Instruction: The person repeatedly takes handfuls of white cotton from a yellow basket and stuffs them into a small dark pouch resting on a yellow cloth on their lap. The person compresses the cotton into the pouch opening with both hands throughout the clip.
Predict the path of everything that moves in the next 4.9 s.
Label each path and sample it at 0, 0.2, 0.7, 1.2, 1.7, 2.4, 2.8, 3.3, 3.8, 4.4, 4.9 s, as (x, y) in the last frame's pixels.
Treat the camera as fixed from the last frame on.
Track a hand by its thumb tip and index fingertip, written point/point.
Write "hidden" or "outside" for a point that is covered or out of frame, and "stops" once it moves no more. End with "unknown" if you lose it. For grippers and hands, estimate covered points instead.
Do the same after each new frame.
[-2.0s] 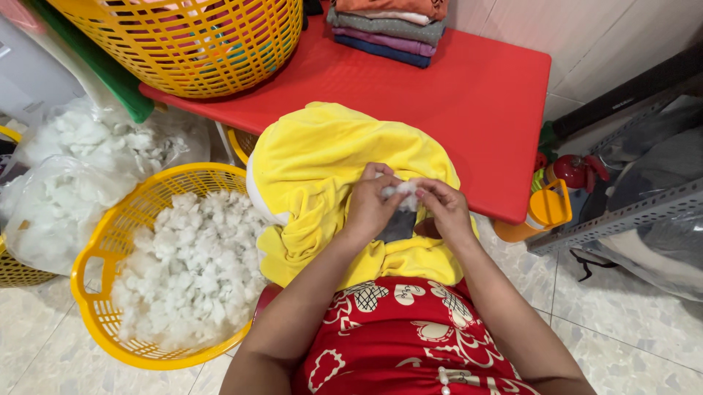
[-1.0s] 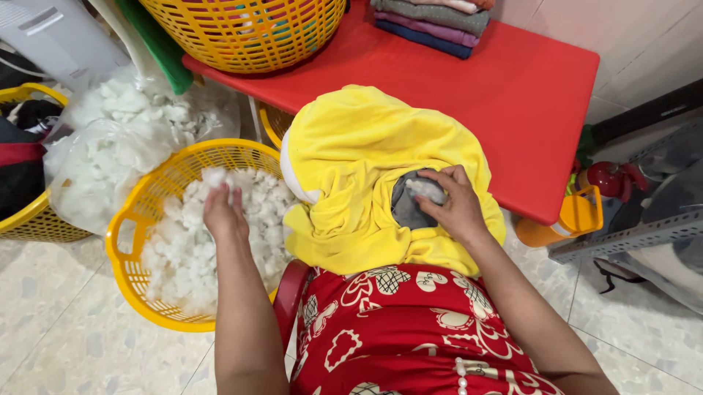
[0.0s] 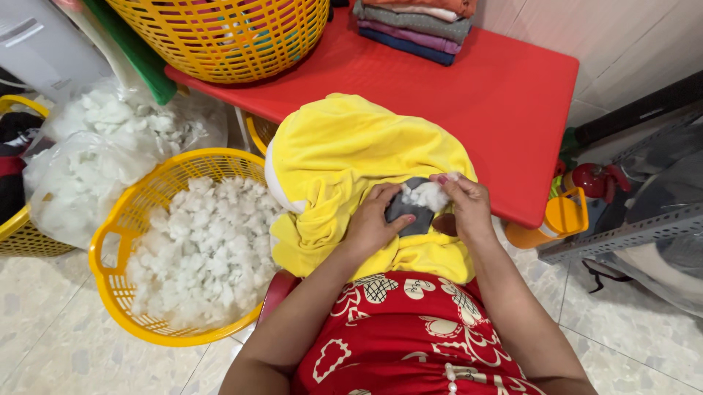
white cotton clump: (426, 195) (413, 196) (418, 194) (410, 197) (417, 202) (409, 202) (407, 201) (417, 202) (412, 206) (428, 195) (419, 195)
left hand: (413, 222)/(400, 187) (414, 222)/(399, 187) (418, 216)/(412, 183) (409, 213)/(406, 183) (410, 215)/(405, 190) (403, 206)/(402, 193) (410, 216)/(401, 190) (405, 210)/(402, 198) (403, 205)/(403, 198) (415, 221)/(412, 188) (418, 209)/(408, 176)
right hand: (441, 181)/(432, 180) (423, 202)/(420, 180) (437, 196)/(435, 190) (414, 214)/(417, 179) (431, 200)/(420, 189) (409, 220)/(400, 190) (420, 200)/(413, 190) (456, 179)/(450, 173) (406, 217)/(404, 193) (443, 191)/(438, 185) (446, 190)/(440, 185)

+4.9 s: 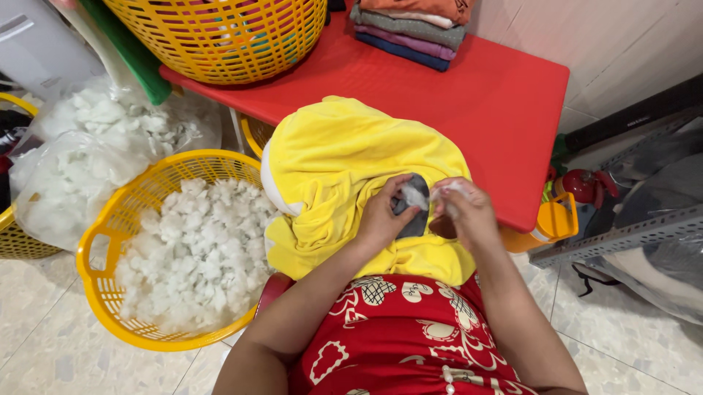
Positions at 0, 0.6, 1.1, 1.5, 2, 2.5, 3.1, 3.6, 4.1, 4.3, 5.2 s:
yellow plush cover with dark grey pouch: (367, 189) (374, 190) (370, 190) (375, 187) (385, 195) (376, 185) (372, 188) stops
white cotton clump: (420, 196) (416, 203) (406, 208) (391, 206) (411, 210) (407, 206) (458, 192) (416, 204) (416, 198) (414, 200) hidden
left hand: (418, 211)/(409, 177) (401, 206)/(398, 202) (393, 212)/(388, 208) (386, 209)/(381, 207) (372, 190)/(370, 180) (391, 212)/(392, 196) (392, 214)/(400, 203) (386, 208)/(394, 196) (409, 220)/(396, 185) (393, 200)/(383, 170) (199, 210)/(205, 204)
right hand: (447, 192)/(441, 187) (435, 189)/(426, 193) (419, 189)/(415, 188) (398, 198)/(397, 194) (422, 193)/(415, 196) (409, 217)/(414, 199) (469, 186)/(465, 181) (443, 194)/(442, 193) (417, 200)/(412, 187) (410, 198)/(408, 188) (410, 191)/(416, 162)

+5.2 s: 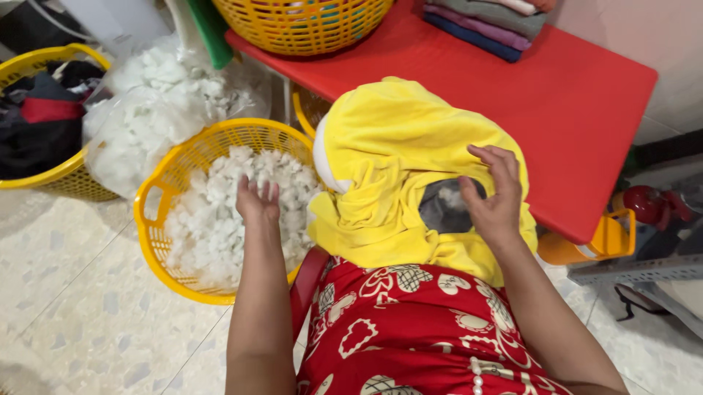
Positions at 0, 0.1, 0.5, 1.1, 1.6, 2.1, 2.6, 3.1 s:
yellow plush cover with dark grey pouch: (420, 184) (413, 180) (415, 173) stops
small white cotton tuft: (450, 197) (450, 197) (460, 192) (461, 185) (461, 183) (463, 189) (461, 194) (451, 189)
left hand: (241, 178)/(247, 173) (254, 161)/(254, 153) (443, 203)/(445, 190) (454, 193)/(453, 176) (450, 200)/(451, 179) (447, 198)/(449, 178) (452, 194)/(449, 185) (430, 187)/(435, 182)
right hand: (459, 181)/(469, 151) (475, 185)/(480, 168) (465, 212)/(472, 192) (463, 199)/(473, 180) (460, 193)/(470, 182) (496, 192)/(492, 188) (474, 194)/(474, 196) (472, 195)/(474, 192)

